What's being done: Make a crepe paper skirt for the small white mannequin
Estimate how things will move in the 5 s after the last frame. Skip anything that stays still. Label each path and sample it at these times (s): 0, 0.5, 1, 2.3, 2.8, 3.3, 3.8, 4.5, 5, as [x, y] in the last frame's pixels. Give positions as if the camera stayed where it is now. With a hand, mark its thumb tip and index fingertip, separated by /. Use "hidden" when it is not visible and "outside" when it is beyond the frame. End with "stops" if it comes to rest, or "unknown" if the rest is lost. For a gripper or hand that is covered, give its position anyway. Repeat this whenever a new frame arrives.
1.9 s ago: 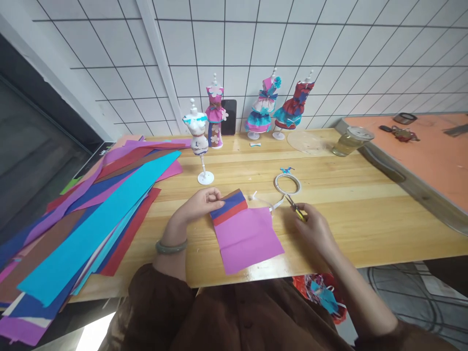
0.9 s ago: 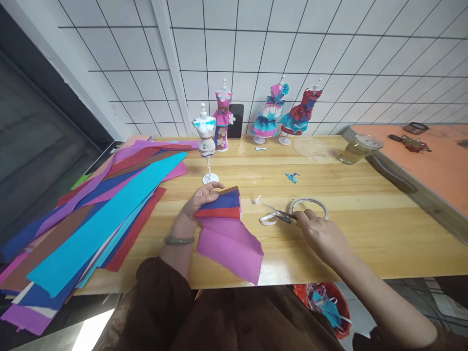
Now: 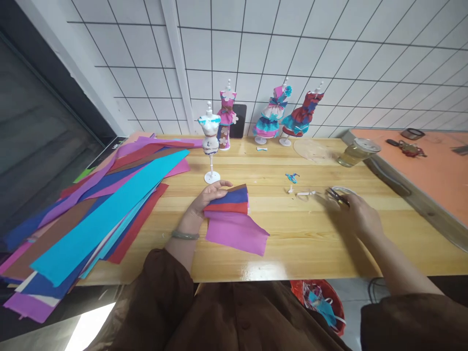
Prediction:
pink crepe paper sheet with multicolored striped panel: [234, 222] [239, 217] [241, 223] [260, 216] [257, 233] [258, 243] [242, 263] [229, 251] [236, 246]
yellow-handled thread snips: [339, 198] [295, 200] [272, 192] [294, 181] [284, 181] [281, 183] [274, 207] [273, 214] [260, 203]
left hand: [227, 193]/[231, 186] [228, 188]/[230, 183] [232, 190]/[230, 180] [255, 217]/[258, 203] [256, 224]/[260, 208] [254, 234]/[264, 211] [245, 250]/[263, 228] [242, 236]/[253, 217] [244, 229]/[258, 208]
right hand: [340, 203]/[337, 199] [282, 210]/[285, 207] [263, 207]/[260, 199] [275, 184]/[273, 178] [270, 187]/[267, 182] [271, 189]/[263, 189] [270, 223]/[262, 222] [265, 227]/[263, 230] [255, 223]/[251, 213]

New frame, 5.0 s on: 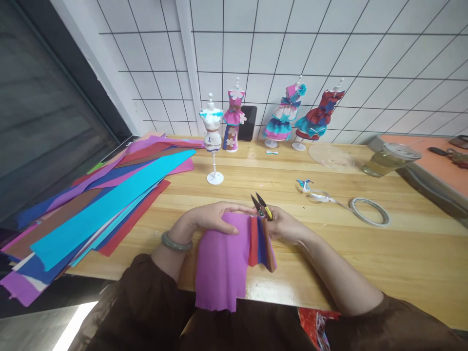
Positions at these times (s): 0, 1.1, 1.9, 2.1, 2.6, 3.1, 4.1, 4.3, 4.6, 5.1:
pink crepe paper sheet with multicolored striped panel: [230, 253] [232, 233] [248, 233] [249, 234] [255, 224] [244, 205] [245, 187] [242, 184] [234, 178] [235, 182]
yellow-handled thread snips: [263, 208] [300, 184] [268, 159] [261, 158] [275, 154] [286, 189] [287, 193] [287, 194] [275, 210] [278, 210]
left hand: [240, 235]/[259, 212] [228, 218]/[231, 214] [235, 231]/[246, 221] [238, 233]/[251, 219] [241, 223]/[252, 206] [240, 205]/[242, 188] [235, 196]/[229, 178] [232, 192]/[223, 174] [230, 188]/[217, 169] [232, 189]/[221, 172]
right hand: [254, 229]/[252, 218] [288, 191]/[287, 191] [263, 169]/[260, 164] [257, 168]/[254, 163] [262, 164]/[264, 162] [273, 193]/[271, 195] unknown

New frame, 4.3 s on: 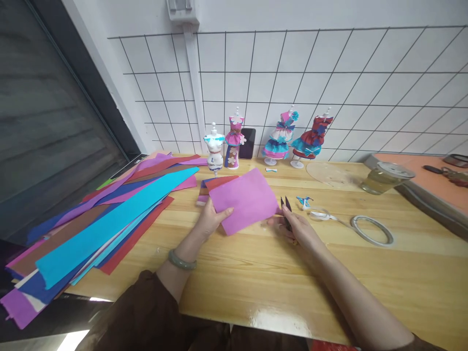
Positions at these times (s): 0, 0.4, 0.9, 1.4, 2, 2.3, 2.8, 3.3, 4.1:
pink crepe paper sheet with multicolored striped panel: [243, 201] [235, 195] [237, 199] [250, 208] [246, 211] [243, 212] [244, 207] [244, 205] [242, 204]
yellow-handled thread snips: [287, 212] [276, 228] [279, 228] [285, 223] [276, 228] [272, 229] [275, 226] stops
left hand: [234, 209]/[225, 191] [232, 205]/[220, 187] [234, 206]/[223, 190] [244, 217]/[234, 193] [226, 199]/[221, 186] [226, 199]/[226, 189] [219, 194]/[223, 190] stops
right hand: [283, 207]/[274, 217] [274, 215]/[263, 226] [267, 223]/[258, 225] [266, 223]/[282, 235] [257, 233]/[257, 215] [254, 233]/[254, 227] [258, 227]/[274, 245] [259, 227]/[274, 242] [260, 227]/[269, 238]

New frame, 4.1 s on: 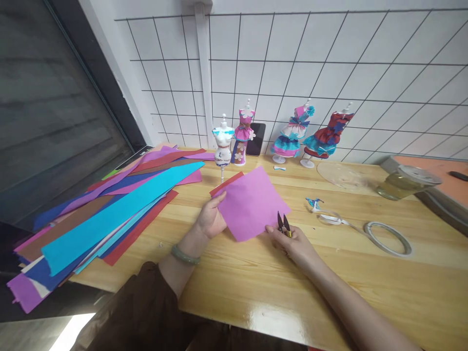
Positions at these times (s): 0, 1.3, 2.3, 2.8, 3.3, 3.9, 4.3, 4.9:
pink crepe paper sheet with multicolored striped panel: [249, 203] [240, 197] [242, 201] stops
yellow-handled thread snips: [284, 226] [277, 238] [280, 235] stops
left hand: [228, 192]/[239, 187] [215, 189]/[227, 182] [219, 191]/[232, 184] [218, 192]/[232, 185] [220, 192]/[233, 187] stops
right hand: [267, 228]/[276, 240] [274, 222]/[268, 239] [277, 219]/[269, 235] [278, 219]/[268, 233] [280, 218]/[271, 236] [280, 219]/[272, 235] [280, 219]/[275, 235] [280, 218]/[270, 235]

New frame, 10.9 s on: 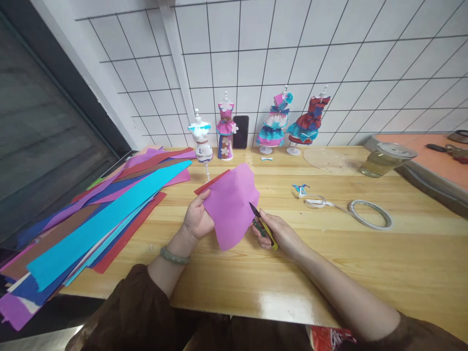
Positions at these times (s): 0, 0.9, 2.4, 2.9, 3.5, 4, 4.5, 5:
left hand: [211, 191]/[225, 185] [213, 192]/[224, 185] [228, 209]/[228, 190] stops

